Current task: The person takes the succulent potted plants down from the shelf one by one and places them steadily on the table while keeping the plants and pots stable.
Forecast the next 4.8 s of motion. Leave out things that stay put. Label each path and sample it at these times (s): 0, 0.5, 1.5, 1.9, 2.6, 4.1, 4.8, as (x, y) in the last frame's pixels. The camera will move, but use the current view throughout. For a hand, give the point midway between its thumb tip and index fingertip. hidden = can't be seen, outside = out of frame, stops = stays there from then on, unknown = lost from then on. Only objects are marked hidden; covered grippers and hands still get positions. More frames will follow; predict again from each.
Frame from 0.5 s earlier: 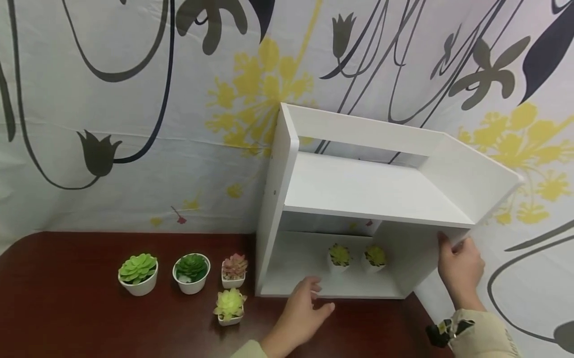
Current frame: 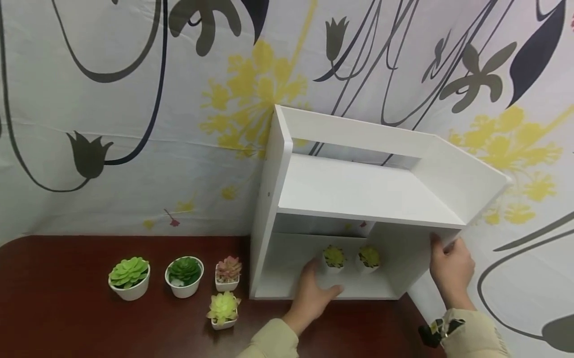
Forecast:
yellow-green succulent in white pot: (333, 260) (333, 261) (337, 270) (324, 293) (288, 309) (281, 314) (281, 315)
left hand: (335, 272) (334, 263) (342, 273) (330, 294) (294, 311) (286, 310) (348, 309)

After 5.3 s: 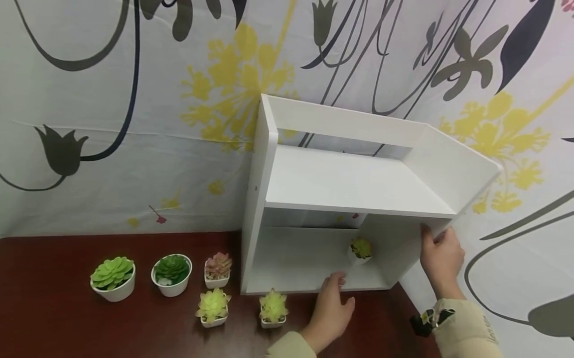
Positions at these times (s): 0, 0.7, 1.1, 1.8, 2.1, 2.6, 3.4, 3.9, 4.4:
yellow-green succulent in white pot: (360, 251) (360, 251) (360, 251) (361, 251) (361, 252) (363, 255) (363, 282) (349, 308) (332, 314)
left hand: (357, 285) (354, 270) (358, 262) (359, 254) (359, 255) (364, 258) (369, 285) (354, 309) (335, 318)

